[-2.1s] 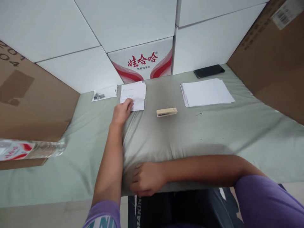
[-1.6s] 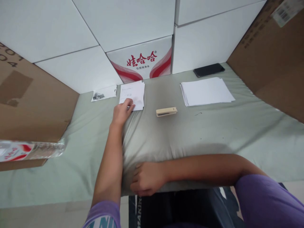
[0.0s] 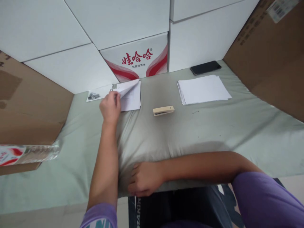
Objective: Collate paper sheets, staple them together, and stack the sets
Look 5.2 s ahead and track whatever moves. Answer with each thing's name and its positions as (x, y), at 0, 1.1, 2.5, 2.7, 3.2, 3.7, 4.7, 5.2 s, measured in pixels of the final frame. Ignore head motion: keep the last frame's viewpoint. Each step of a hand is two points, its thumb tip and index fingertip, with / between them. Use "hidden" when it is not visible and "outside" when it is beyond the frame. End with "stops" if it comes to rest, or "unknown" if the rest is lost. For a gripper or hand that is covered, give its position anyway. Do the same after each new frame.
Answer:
paper set with printed text and stamp: (126, 91) (157, 124) (167, 125) (167, 124) (167, 123) (158, 136) (161, 145) (165, 140)
left hand: (118, 96)/(119, 95) (129, 113)/(119, 101) (150, 130)/(151, 124) (151, 129)/(152, 127) (151, 128)/(152, 123) (128, 115)/(141, 124) (143, 133)/(141, 138) (146, 132)/(144, 134)
right hand: (133, 196)/(135, 189) (180, 118)/(175, 118) (181, 125)/(178, 124) (180, 125)/(178, 124) (180, 124)/(177, 122) (175, 145)/(166, 138) (172, 133)/(167, 124) (182, 128)/(176, 117)

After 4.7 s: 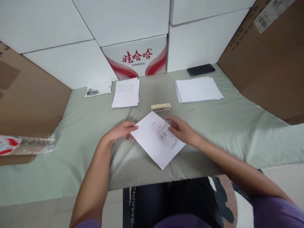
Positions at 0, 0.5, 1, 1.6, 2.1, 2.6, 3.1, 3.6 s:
paper set with printed text and stamp: (158, 139) (162, 135) (166, 130) (164, 131) (162, 133) (162, 132) (162, 132) (149, 146)
left hand: (141, 128)/(139, 133) (144, 127)/(142, 129) (145, 126)/(142, 133) (145, 126)/(141, 133) (143, 126)/(143, 133) (147, 127)/(143, 134) (145, 127)/(142, 133) (129, 135)/(124, 139)
right hand: (169, 128)/(164, 120) (178, 123)/(172, 113) (182, 117)/(178, 110) (151, 94)/(148, 94) (152, 96)/(149, 94) (151, 97)/(149, 93) (151, 97)/(149, 95) (166, 110)/(164, 113)

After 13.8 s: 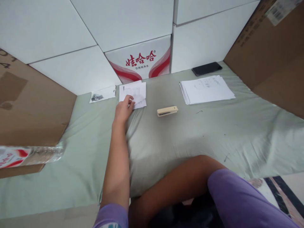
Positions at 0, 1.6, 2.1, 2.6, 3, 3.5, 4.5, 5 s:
paper set with printed table: (133, 94) (122, 89) (153, 115) (159, 121) (163, 118) (166, 118) (152, 134) (161, 147)
left hand: (133, 103)/(134, 99) (108, 85)/(101, 84) (123, 114)/(123, 114) (136, 120)/(134, 114) (145, 121)/(144, 116) (146, 124)/(144, 115) (137, 122)/(137, 120) (148, 129)/(149, 130)

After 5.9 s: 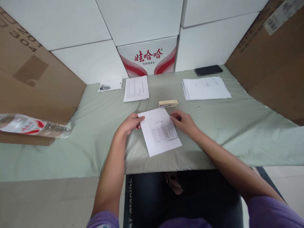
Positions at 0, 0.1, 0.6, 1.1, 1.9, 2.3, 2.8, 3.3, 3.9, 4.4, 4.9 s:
paper set with printed table: (160, 131) (161, 132) (162, 129) (166, 131) (176, 121) (179, 121) (179, 122) (175, 123) stops
cream stapler: (168, 103) (168, 103) (168, 103) (168, 103) (168, 103) (168, 103) (168, 103) (163, 103) (174, 102) stops
left hand: (147, 118)/(144, 122) (149, 118)/(146, 122) (153, 121)/(152, 123) (153, 122)/(153, 125) (156, 118)/(153, 112) (156, 116)/(158, 114) stops
right hand: (171, 118)/(170, 117) (171, 117)/(171, 113) (179, 113)/(181, 112) (178, 117)/(179, 118) (188, 112)/(187, 112) (193, 113)/(192, 113) (190, 95)/(190, 88) (161, 89)/(159, 86) (160, 91)/(157, 89) stops

